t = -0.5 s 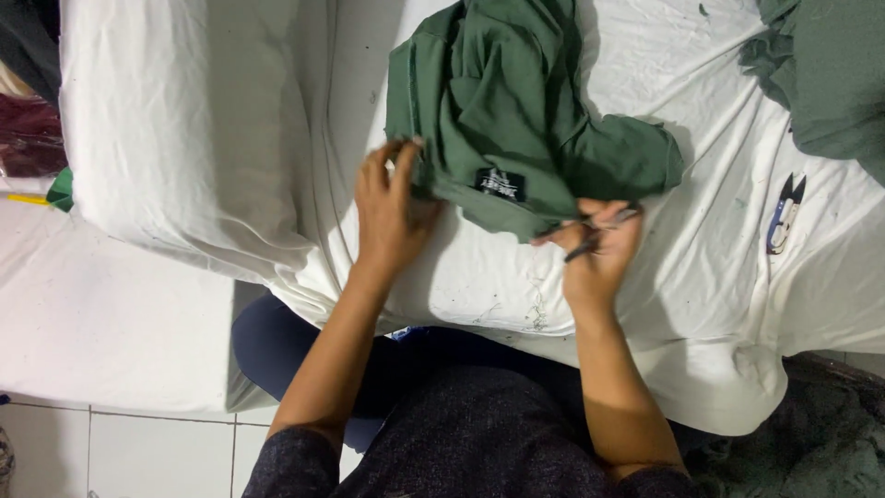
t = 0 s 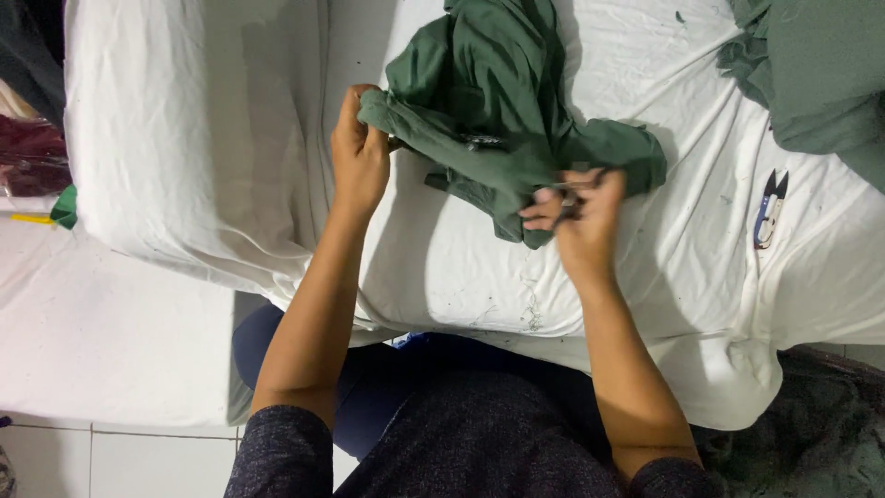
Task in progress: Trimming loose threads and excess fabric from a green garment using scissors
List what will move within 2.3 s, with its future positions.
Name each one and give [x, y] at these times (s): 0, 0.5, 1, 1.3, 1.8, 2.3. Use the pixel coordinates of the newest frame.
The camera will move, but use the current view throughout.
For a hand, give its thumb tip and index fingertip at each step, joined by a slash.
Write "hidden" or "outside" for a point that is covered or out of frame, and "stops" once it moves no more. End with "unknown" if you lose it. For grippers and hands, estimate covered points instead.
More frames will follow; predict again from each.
green garment with black label: [505, 111] [493, 42] [503, 123] [502, 134] [500, 136] [493, 139]
black-handled scissors: [570, 198] [594, 189] [617, 180] [626, 187] [561, 193] [541, 209]
left hand: [382, 108]/[389, 108] outside [426, 230]/[407, 210] [413, 224]/[399, 206] [336, 158]/[336, 147] [366, 189]/[329, 147]
right hand: [544, 198]/[577, 189] outside [613, 199]/[642, 172] [623, 212]/[646, 175] [563, 199]/[584, 183] [508, 238]/[538, 179]

